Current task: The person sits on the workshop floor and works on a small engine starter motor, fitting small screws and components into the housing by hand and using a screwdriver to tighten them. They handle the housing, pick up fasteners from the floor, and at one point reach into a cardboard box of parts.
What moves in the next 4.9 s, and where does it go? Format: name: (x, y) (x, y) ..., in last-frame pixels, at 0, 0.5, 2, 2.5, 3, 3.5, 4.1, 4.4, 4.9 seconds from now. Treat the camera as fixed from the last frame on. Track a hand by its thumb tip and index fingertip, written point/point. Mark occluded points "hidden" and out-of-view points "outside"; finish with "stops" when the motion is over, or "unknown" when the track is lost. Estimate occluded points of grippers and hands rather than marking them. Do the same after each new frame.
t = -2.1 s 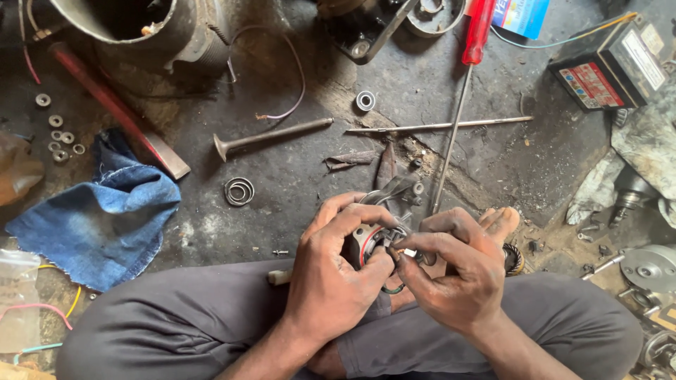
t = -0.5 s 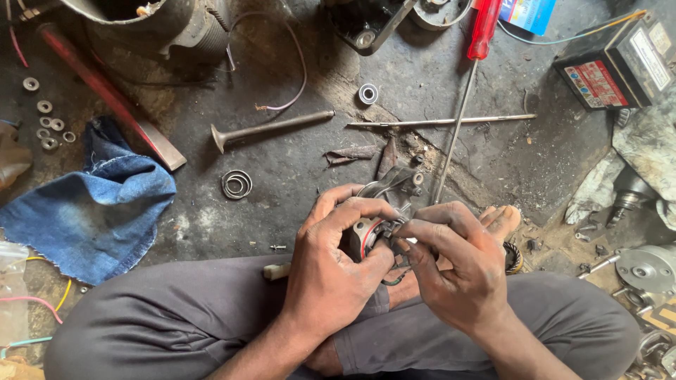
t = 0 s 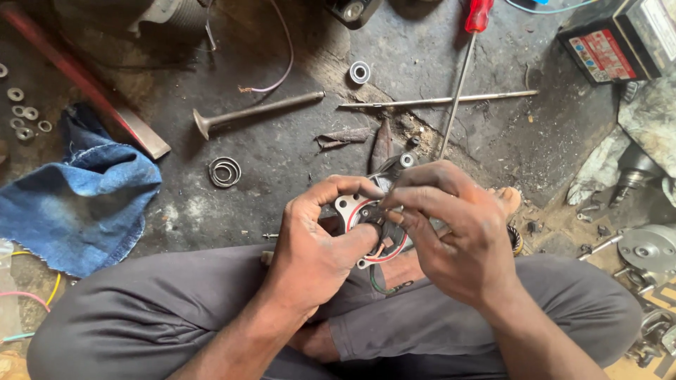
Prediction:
starter motor end housing with red seal and wire: (370, 222) (371, 226) (363, 211) (360, 212) (363, 211) (374, 215) stops
small carbon brush: (381, 213) (380, 221) (385, 210) (371, 221) (380, 219) (395, 219) stops
left hand: (368, 230)/(377, 197) (371, 236)/(380, 199) (365, 226)/(368, 185) (363, 229)/(370, 186) (373, 238)/(374, 186) (391, 256)/(381, 180) stops
right hand: (402, 214)/(393, 199) (403, 220)/(381, 205) (395, 218)/(395, 201) (393, 234)/(384, 215) (391, 232)/(395, 223) (405, 222)/(414, 215) (404, 226)/(412, 216) (405, 227)/(410, 215) (405, 232)/(406, 216)

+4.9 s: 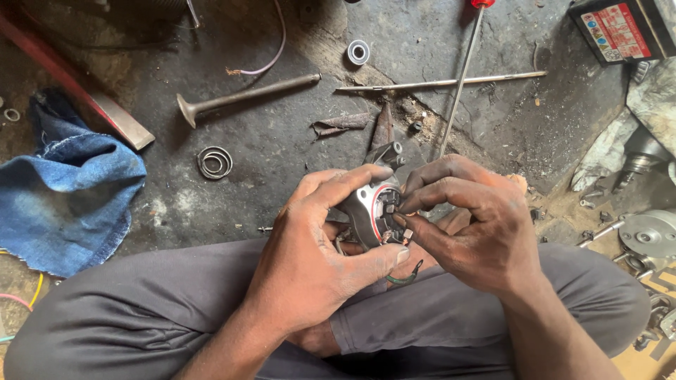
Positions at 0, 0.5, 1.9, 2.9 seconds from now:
starter motor end housing with red seal and wire: (375, 209) (375, 209) (374, 209) (320, 163)
small carbon brush: (392, 209) (392, 208) (391, 210) (420, 172)
left hand: (396, 255)/(382, 173) (394, 255)/(383, 171) (393, 260)/(382, 175) (322, 187)/(328, 136)
right hand: (407, 223)/(408, 207) (407, 217)/(406, 202) (409, 221)/(404, 207) (431, 180)/(434, 177)

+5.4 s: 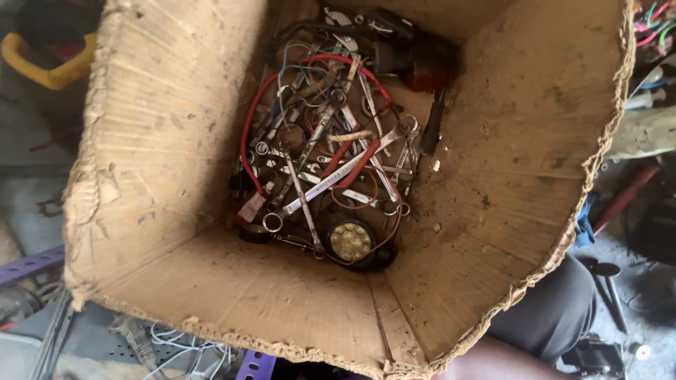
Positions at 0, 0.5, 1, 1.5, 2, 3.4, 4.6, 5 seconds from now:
folded brown sandpaper piece: outside outside outside outside hidden (520, 360) outside (499, 375)

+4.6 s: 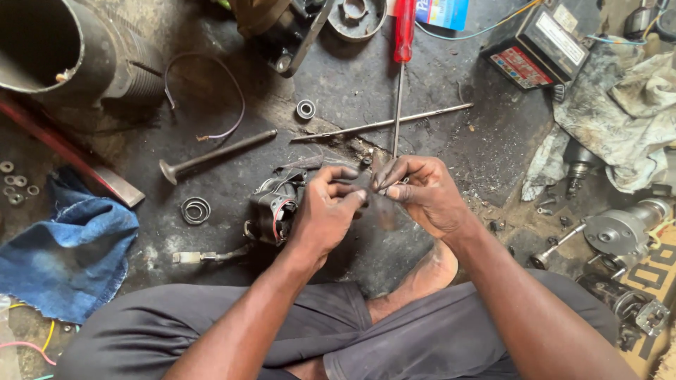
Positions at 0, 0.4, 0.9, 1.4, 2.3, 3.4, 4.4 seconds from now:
small carbon brush: (381, 191) (373, 191) (355, 201) (360, 196) hidden (361, 193) hidden
folded brown sandpaper piece: (380, 201) (366, 205) (350, 207) (360, 201) (353, 200) (352, 200) (367, 189)
left hand: (365, 198)/(356, 174) (367, 214)/(351, 188) (352, 221)/(320, 195) (356, 219)/(321, 183) (346, 218)/(339, 177) (355, 188)/(357, 191) (353, 189)/(364, 168)
right hand: (379, 189)/(380, 180) (366, 190)/(368, 182) (350, 190)/(342, 183) (363, 186)/(352, 178) (347, 202)/(342, 185) (354, 194)/(348, 179) (364, 185)/(363, 184)

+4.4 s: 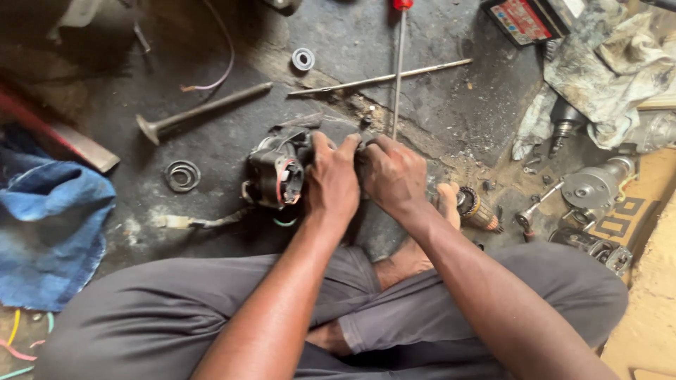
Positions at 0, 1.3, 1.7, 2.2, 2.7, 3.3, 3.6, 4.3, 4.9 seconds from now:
folded brown sandpaper piece: (361, 153) (365, 163) stops
left hand: (348, 153)/(358, 131) (347, 162)/(358, 134) (348, 162)/(360, 131) (344, 164)/(356, 123) (346, 167)/(359, 127) (348, 162)/(359, 126) (349, 158)/(360, 123) (349, 154)/(360, 122) (347, 161)/(359, 124)
right hand: (361, 147)/(360, 145) (363, 152)/(353, 144) (364, 145)/(354, 138) (351, 134)/(348, 124) (355, 139)/(348, 128) (354, 148)/(346, 137) (361, 145)/(349, 136) (355, 153)/(346, 140) (357, 147)/(345, 136)

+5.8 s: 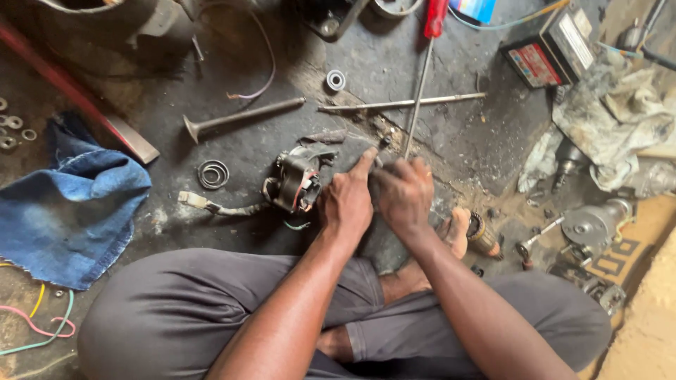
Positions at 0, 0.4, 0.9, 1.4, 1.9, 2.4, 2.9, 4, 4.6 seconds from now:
right hand: (374, 171)/(366, 160) (424, 182)/(424, 178) (432, 196)/(430, 189) (385, 170)/(381, 158) (373, 165)/(365, 159) (375, 171)/(363, 161) (374, 170)/(363, 158) (372, 169)/(369, 160) (375, 174)/(366, 163)

